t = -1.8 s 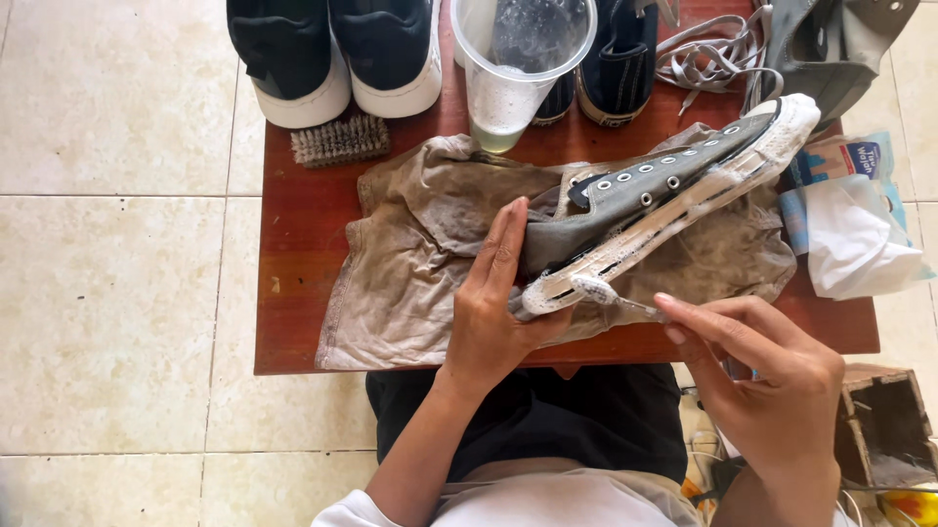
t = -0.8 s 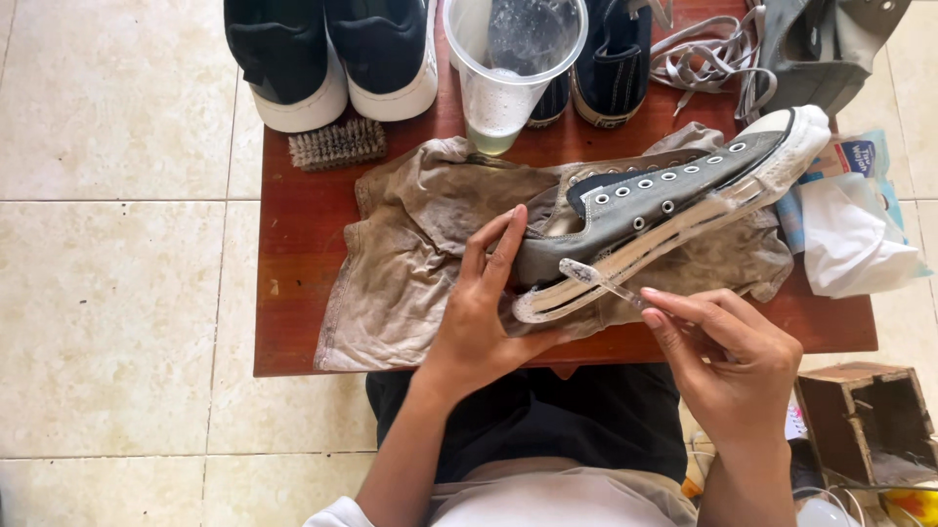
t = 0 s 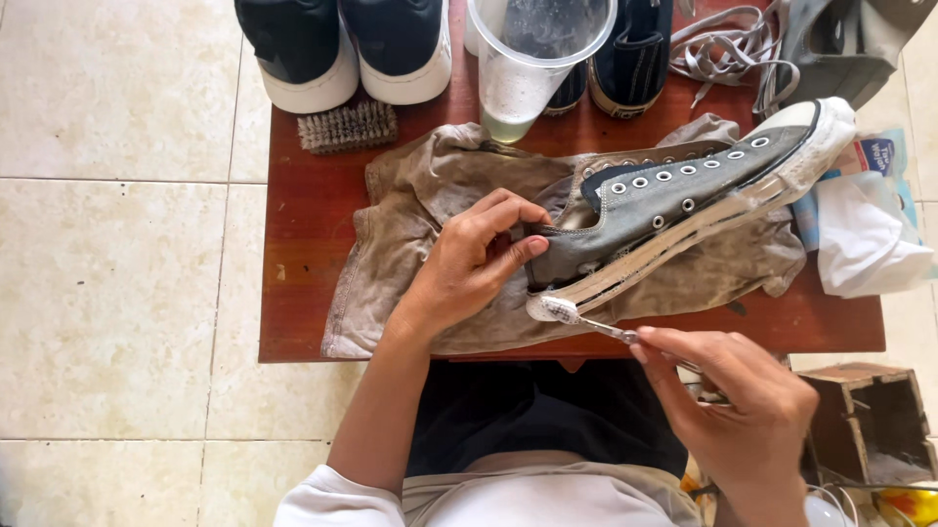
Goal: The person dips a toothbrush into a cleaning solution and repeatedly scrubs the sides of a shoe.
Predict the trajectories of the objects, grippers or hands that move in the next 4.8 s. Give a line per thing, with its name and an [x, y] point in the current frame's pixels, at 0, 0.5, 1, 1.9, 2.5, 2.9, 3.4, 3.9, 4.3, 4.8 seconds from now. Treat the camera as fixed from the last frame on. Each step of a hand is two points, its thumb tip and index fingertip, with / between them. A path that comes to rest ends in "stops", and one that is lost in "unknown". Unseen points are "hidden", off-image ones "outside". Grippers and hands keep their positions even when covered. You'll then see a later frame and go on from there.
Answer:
clear-handled toothbrush: [640, 341] [673, 328] [640, 325] [621, 344] [628, 349] [648, 357] [629, 360] [610, 340] [633, 350] [607, 329]
right hand: [640, 341]/[641, 334] [686, 337]/[756, 277] [649, 312]/[665, 294] [615, 341]/[613, 329] [628, 353]/[633, 339] [659, 366]/[660, 353] [632, 374]/[632, 358] [611, 342]/[609, 333] [633, 355]/[644, 344] [614, 327]/[612, 321]

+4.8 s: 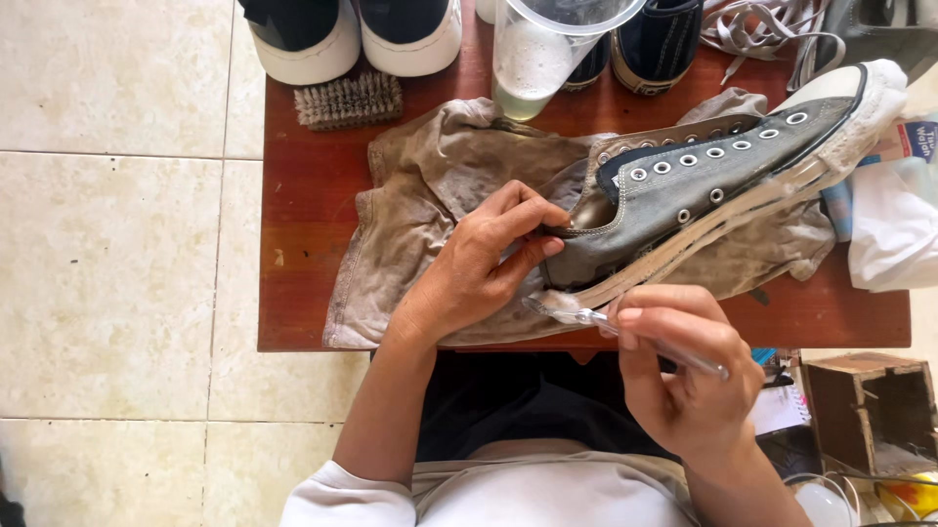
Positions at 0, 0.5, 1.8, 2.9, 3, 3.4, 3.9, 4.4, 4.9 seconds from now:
clear-handled toothbrush: [627, 329] [681, 346] [714, 341] [719, 327] [683, 317] [630, 340] [656, 365] [645, 356] [621, 335]
right hand: [634, 327]/[633, 321] [692, 346]/[698, 337] [757, 329]/[775, 344] [756, 315]/[777, 326] [712, 304]/[744, 308] [636, 346]/[641, 338] [664, 375]/[669, 363] [643, 361]/[655, 349] [622, 336]/[620, 328]

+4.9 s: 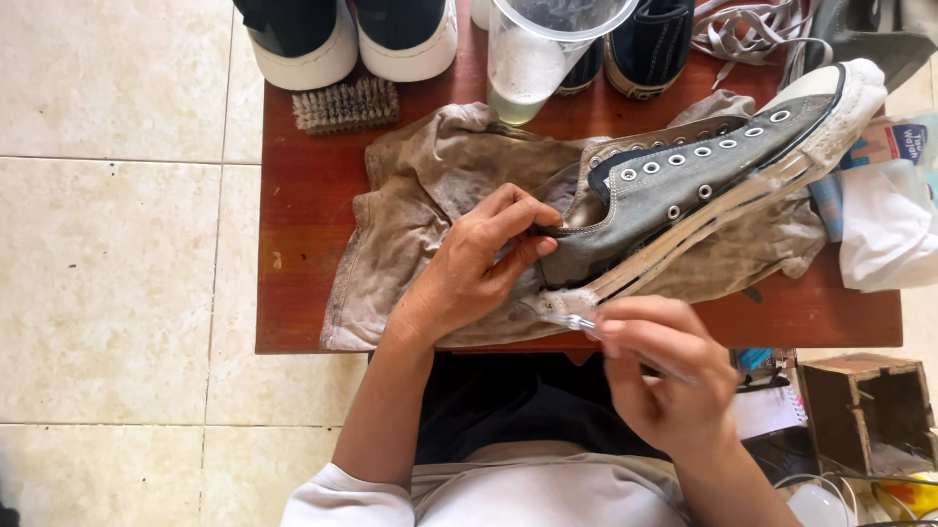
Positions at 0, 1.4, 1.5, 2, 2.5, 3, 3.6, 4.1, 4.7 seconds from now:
grey canvas sneaker with soapy white sole: [701, 190] [686, 229] stops
clear-handled toothbrush: [616, 337] [705, 389] [641, 370] [715, 334] [674, 342] [684, 332] [708, 328] [674, 335] [649, 337]
left hand: [551, 240]/[558, 225] [552, 265]/[553, 281] [550, 264]/[547, 279] stops
right hand: [616, 338]/[615, 330] [726, 390]/[762, 390] [662, 366]/[680, 359] [752, 317]/[792, 323] [707, 331]/[729, 327] [730, 309]/[748, 311] [759, 308]/[770, 310] [723, 328]/[733, 317] [682, 325]/[697, 318]

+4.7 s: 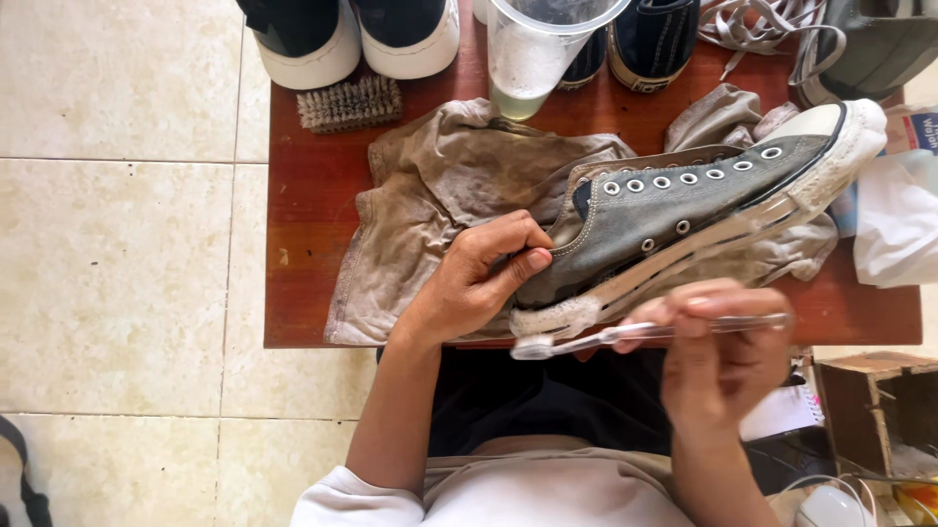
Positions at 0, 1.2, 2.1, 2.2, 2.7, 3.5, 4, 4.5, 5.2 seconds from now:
clear-handled toothbrush: [652, 331] [700, 318] [720, 310] [713, 313] [663, 323] [722, 309] [674, 320] [728, 300] [734, 297]
right hand: [686, 318]/[702, 311] [752, 294]/[763, 296] [775, 286]/[789, 288] [762, 287]/[775, 289] [707, 310]/[719, 303] [777, 284]/[788, 286] [722, 300]/[733, 298] [781, 277]/[799, 277] [782, 275]/[800, 275]

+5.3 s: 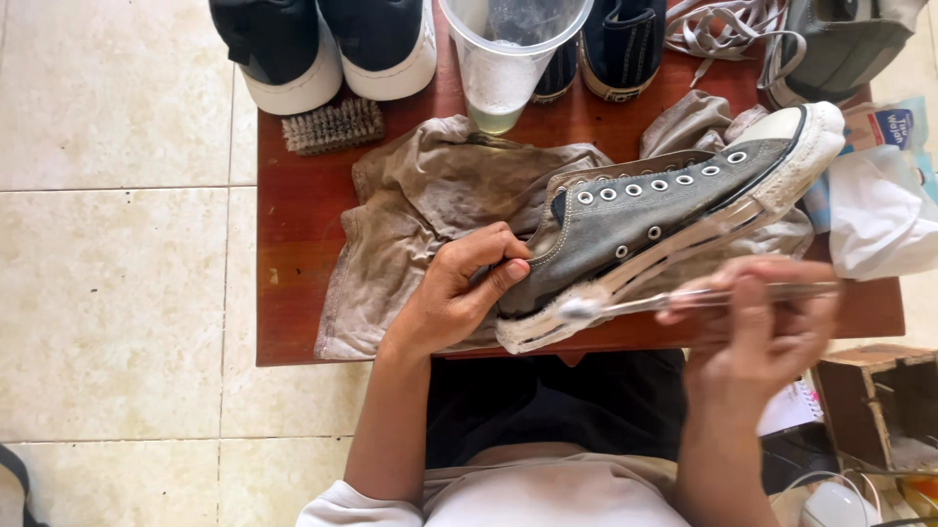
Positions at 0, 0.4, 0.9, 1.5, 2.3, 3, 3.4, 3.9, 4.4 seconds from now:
clear-handled toothbrush: [701, 299] [662, 309] [728, 281] [683, 298] [722, 280] [708, 284] [675, 295] [742, 277] [682, 301]
right hand: [744, 279]/[764, 275] [705, 286]/[714, 285] [787, 261]/[796, 262] [735, 275]/[744, 272] [777, 260]/[787, 261] [760, 267]/[770, 266] [725, 276]/[732, 273] [806, 261]/[814, 260] [731, 280]/[743, 277]

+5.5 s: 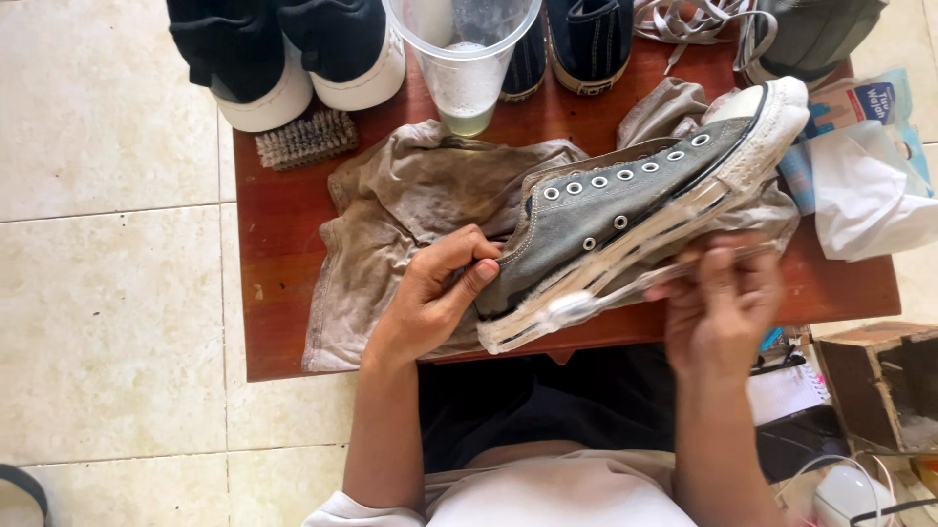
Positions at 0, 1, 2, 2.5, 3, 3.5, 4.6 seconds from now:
grey canvas sneaker with soapy white sole: [632, 214] [641, 218] [623, 226] [613, 225] stops
clear-handled toothbrush: [660, 277] [661, 276] [667, 287] [702, 266] [629, 284] [697, 262] [715, 260]
left hand: [494, 263]/[499, 276] [540, 256]/[531, 265] [524, 238]/[498, 257] [516, 231]/[508, 251] [514, 231]/[521, 245] [515, 229]/[504, 251] [516, 234]/[505, 254]
right hand: [715, 252]/[720, 247] [712, 253]/[717, 251] [726, 269]/[731, 266] [765, 252]/[766, 252] [686, 266]/[688, 261] [758, 244]/[761, 247] [779, 245]/[782, 245]

